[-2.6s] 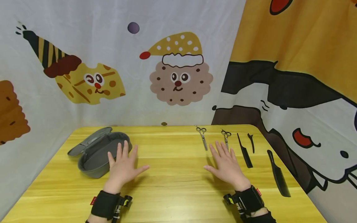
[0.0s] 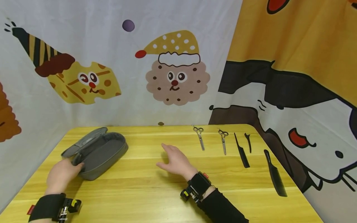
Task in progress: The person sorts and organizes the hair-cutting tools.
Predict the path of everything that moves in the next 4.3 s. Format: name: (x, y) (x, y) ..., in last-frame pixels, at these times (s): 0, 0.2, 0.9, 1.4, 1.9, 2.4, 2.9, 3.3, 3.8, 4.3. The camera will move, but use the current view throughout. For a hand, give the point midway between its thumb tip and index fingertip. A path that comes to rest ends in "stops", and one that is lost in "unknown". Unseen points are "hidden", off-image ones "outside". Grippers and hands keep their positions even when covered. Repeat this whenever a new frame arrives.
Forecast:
gray zippered tool case: (98, 153) (98, 153) (98, 153) (105, 152) (127, 150) (146, 152) (162, 157) (171, 159) (175, 162) (175, 162)
left hand: (77, 169) (78, 170) (71, 171) (76, 168) (99, 161) (119, 158) (139, 159) (148, 160) (153, 161) (154, 163)

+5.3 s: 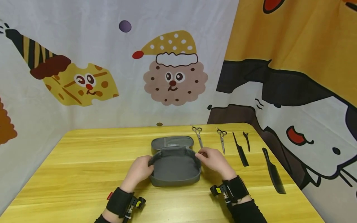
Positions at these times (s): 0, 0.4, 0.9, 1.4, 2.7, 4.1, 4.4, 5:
right hand: (198, 155) (199, 148) (202, 141) (201, 134) (200, 139) (205, 138) stops

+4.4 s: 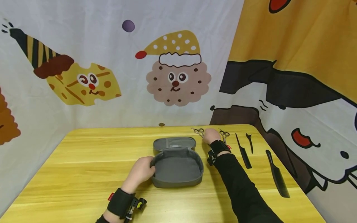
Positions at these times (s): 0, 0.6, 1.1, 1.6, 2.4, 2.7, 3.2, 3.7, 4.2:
silver hair scissors: (202, 135) (204, 136) (206, 137) (206, 132) (197, 128) (192, 133) (182, 141) (178, 143) (177, 146)
left hand: (155, 168) (154, 168) (154, 168) (156, 167) (159, 143) (161, 134) (167, 133) (168, 137) (169, 143)
right hand: (207, 139) (209, 141) (210, 139) (208, 134) (201, 134) (196, 138) (188, 144) (184, 147) (182, 148)

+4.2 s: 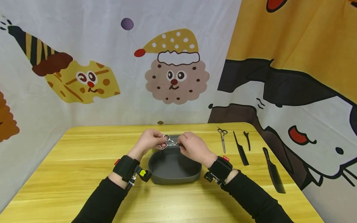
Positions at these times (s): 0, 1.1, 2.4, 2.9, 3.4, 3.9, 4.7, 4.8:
silver hair scissors: (175, 143) (172, 142) (159, 141) (158, 142) (157, 143) (155, 141) (149, 135) (148, 134)
left hand: (167, 140) (163, 138) (148, 139) (146, 139) (146, 141) (143, 140) (136, 134) (135, 133)
right hand: (181, 145) (179, 140) (194, 131) (193, 136) (193, 139) (192, 138) (194, 131) (194, 131)

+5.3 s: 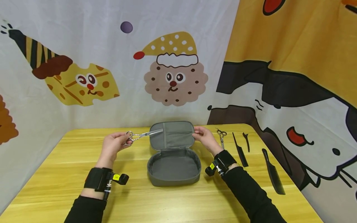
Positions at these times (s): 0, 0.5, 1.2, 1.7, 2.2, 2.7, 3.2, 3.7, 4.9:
silver hair scissors: (143, 135) (143, 135) (149, 134) (151, 133) (155, 132) (158, 131) (160, 131) (162, 131) (167, 131)
left hand: (130, 135) (130, 134) (135, 134) (139, 133) (144, 133) (146, 133) (148, 133) (151, 133) (157, 131)

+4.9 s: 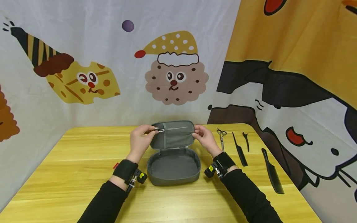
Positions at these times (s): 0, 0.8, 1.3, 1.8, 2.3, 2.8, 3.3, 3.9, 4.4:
left hand: (158, 130) (160, 129) (161, 129) (160, 128) (155, 126) (149, 126) (152, 132) stops

